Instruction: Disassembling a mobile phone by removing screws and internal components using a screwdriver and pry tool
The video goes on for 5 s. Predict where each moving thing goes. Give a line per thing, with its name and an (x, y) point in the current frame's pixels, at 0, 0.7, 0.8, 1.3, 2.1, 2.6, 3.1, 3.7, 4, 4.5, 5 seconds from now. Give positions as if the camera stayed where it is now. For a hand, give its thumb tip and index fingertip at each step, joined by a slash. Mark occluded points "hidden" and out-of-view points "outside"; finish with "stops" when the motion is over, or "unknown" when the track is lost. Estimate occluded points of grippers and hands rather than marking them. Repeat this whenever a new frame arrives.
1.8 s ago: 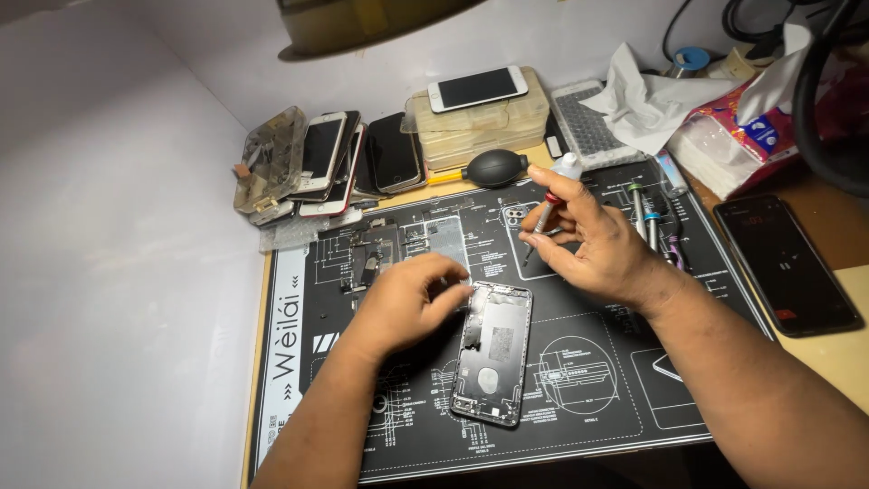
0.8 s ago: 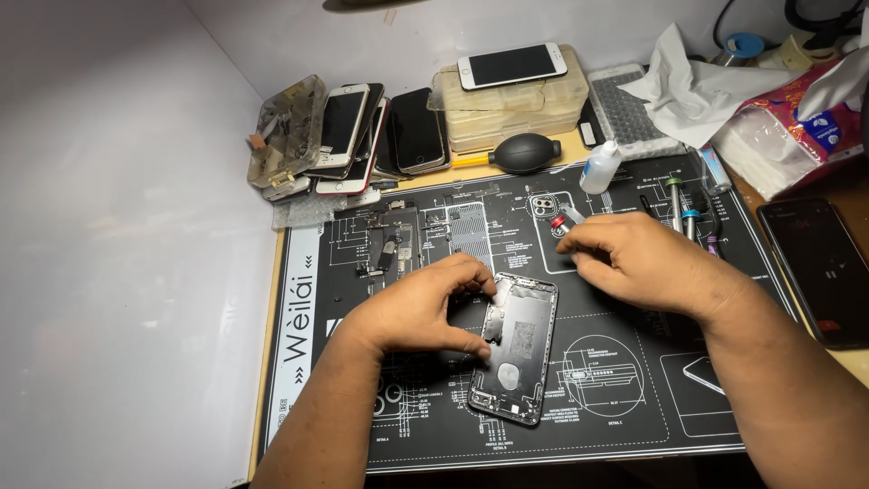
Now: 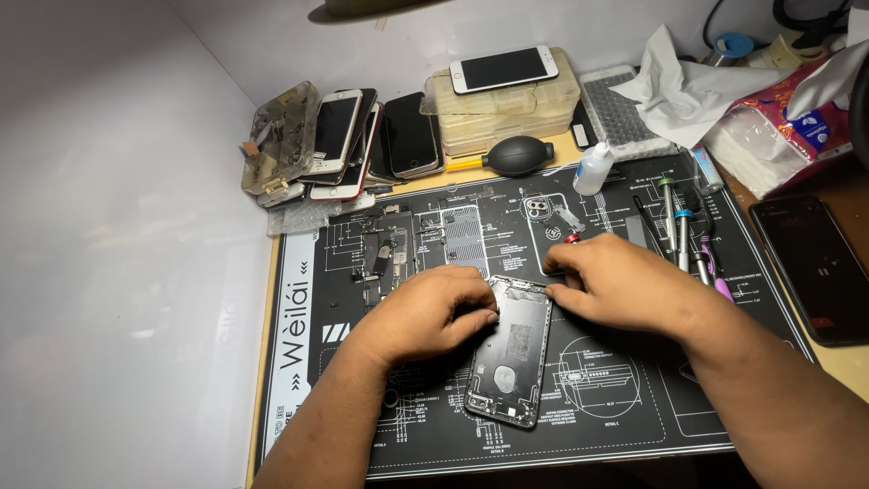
opened phone rear housing: (509, 352) (510, 351) (510, 352) (508, 350) (509, 351) (509, 351) (509, 351) (510, 351) (510, 351) (509, 352) (528, 353)
silver screwdriver with red cap: (576, 242) (576, 242) (576, 242) (576, 242) (576, 242) (576, 242) (576, 242) (576, 242) (576, 242) (576, 242) (598, 215)
left hand: (493, 318)/(487, 316) (491, 314)/(486, 313) (491, 313)/(487, 312) (492, 303)/(489, 308) (490, 283)/(488, 284) (486, 283)/(486, 283) (486, 279)/(488, 281) (492, 292)/(489, 290) (491, 351)/(489, 297) (458, 385)/(500, 283) (489, 392)/(501, 305)
right hand: (556, 287)/(549, 276) (563, 288)/(576, 294) (560, 290)/(577, 297) (556, 288)/(571, 295) (555, 284)/(568, 292) (555, 285)/(568, 290) (555, 285)/(567, 292) (555, 283)/(567, 290) (556, 282)/(566, 289) (592, 247)/(617, 258) (584, 231)/(592, 240)

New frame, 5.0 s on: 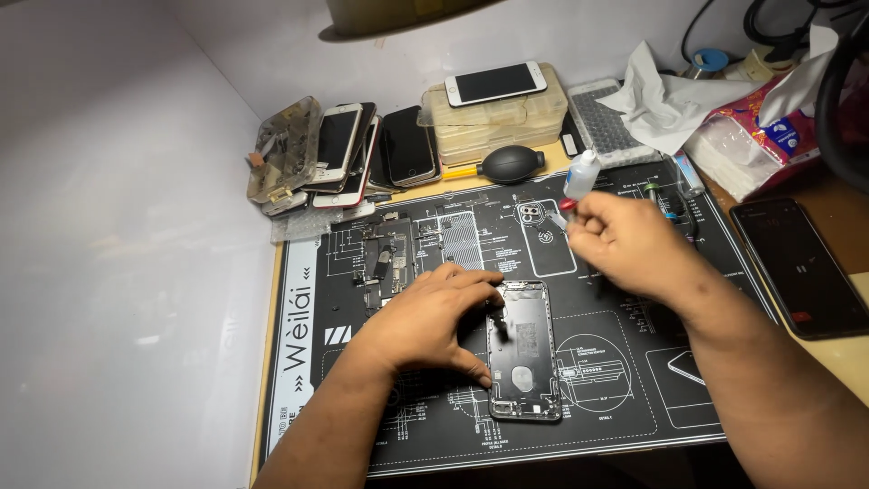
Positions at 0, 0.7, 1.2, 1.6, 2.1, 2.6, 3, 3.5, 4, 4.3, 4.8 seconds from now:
opened phone rear housing: (523, 350) (550, 336) stops
silver screwdriver with red cap: (585, 217) (573, 309) (561, 308) (557, 307) (550, 305) (545, 302) (551, 305) stops
left hand: (487, 389)/(496, 305) (517, 342)/(514, 304) stops
right hand: (574, 234)/(582, 242) (574, 318)/(566, 292) (561, 319)/(553, 296) (560, 316)/(554, 295) (556, 318)/(549, 295) (548, 310)/(567, 322) (547, 315)/(563, 311) (551, 311)/(566, 315) (548, 313)/(562, 312) (548, 314)/(566, 317) (552, 315)/(560, 307)

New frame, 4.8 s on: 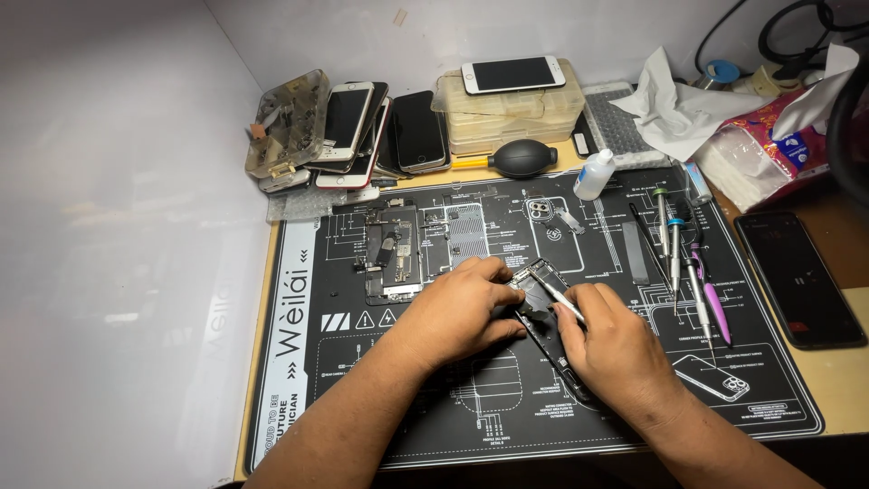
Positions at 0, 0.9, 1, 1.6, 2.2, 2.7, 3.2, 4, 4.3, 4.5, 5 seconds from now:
left hand: (524, 335)/(522, 300) (510, 277)/(506, 273) (508, 276)/(503, 275) (502, 277)/(501, 277) (506, 269)/(507, 270) (519, 253)/(519, 252) (527, 255)/(529, 252) stops
right hand: (560, 312)/(569, 304) (557, 316)/(560, 307) (557, 316)/(560, 309) (555, 314)/(558, 312) (558, 305)/(559, 297) (556, 301)/(558, 292) (563, 300)/(559, 296) (551, 305)/(556, 297) stops

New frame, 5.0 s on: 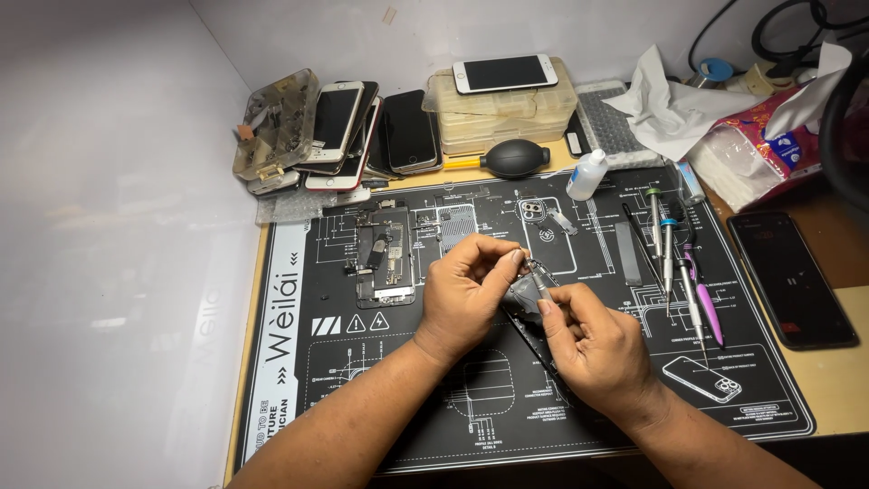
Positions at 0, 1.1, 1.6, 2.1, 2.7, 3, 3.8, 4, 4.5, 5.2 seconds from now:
left hand: (519, 255)/(519, 256) (487, 272)/(486, 277) (491, 287)/(496, 288) (491, 288)/(496, 290) (492, 288)/(497, 291) (496, 285)/(497, 286) (500, 284)/(497, 281) (499, 282)/(498, 279) (495, 262)/(500, 264) (485, 253)/(486, 264)
right hand: (547, 308)/(546, 306) (552, 314)/(559, 318) (547, 315)/(558, 322) (537, 315)/(545, 306) (539, 310)/(556, 327) (537, 306)/(551, 310) (538, 310)/(549, 306) stops

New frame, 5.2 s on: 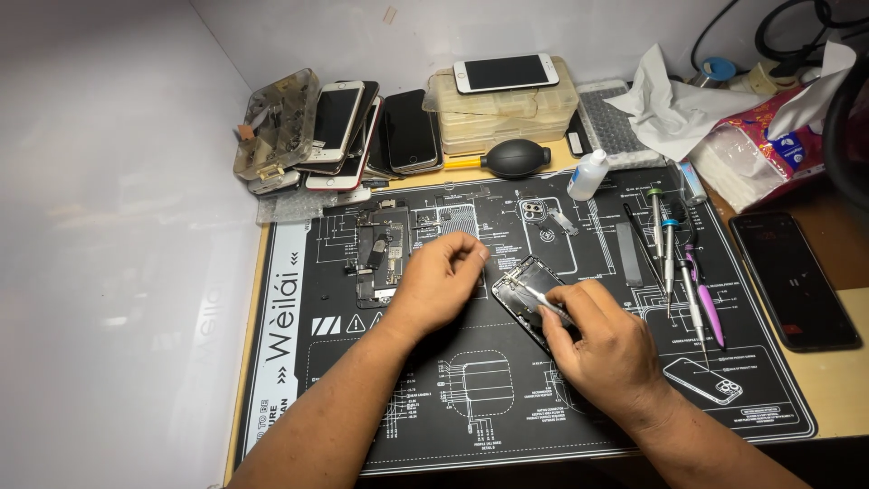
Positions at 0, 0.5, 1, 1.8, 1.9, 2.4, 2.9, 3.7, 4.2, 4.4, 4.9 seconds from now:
silver screwdriver with red cap: (550, 304) (582, 290) stops
left hand: (485, 253)/(486, 264) (495, 227)/(496, 222) (496, 226)/(497, 231) (488, 221)/(485, 218) (486, 227)/(484, 222) (491, 217)/(492, 212) (497, 222)/(499, 224) (497, 210)/(490, 204) (498, 222)/(496, 218) stops
right hand: (549, 309)/(551, 302) (574, 291)/(582, 287) stops

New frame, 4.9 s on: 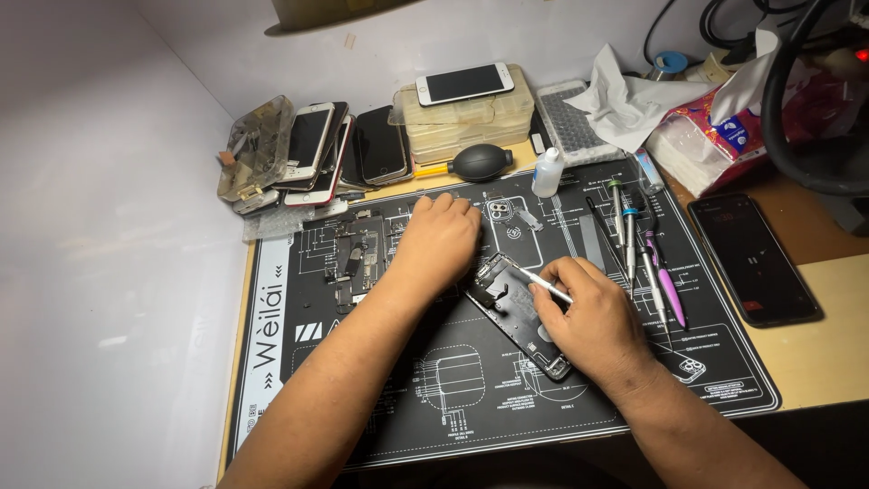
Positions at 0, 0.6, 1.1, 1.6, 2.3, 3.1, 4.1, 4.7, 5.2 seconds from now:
silver screwdriver with red cap: (547, 285) (547, 286) (546, 287) (547, 286) (547, 286) (549, 290) (524, 294) stops
left hand: (470, 222)/(468, 220) (465, 214)/(460, 210) (472, 222)/(468, 221) (466, 201)/(466, 196) (471, 211)/(478, 201) (468, 240)/(468, 232) (481, 277)/(483, 272) (478, 275)/(478, 273) (467, 257)/(468, 269)
right hand: (540, 288)/(547, 283) (539, 289)/(546, 283) (539, 290)/(546, 284) (540, 289)/(547, 283) (540, 288)/(548, 284) (540, 291)/(548, 287) (522, 294)/(520, 293) stops

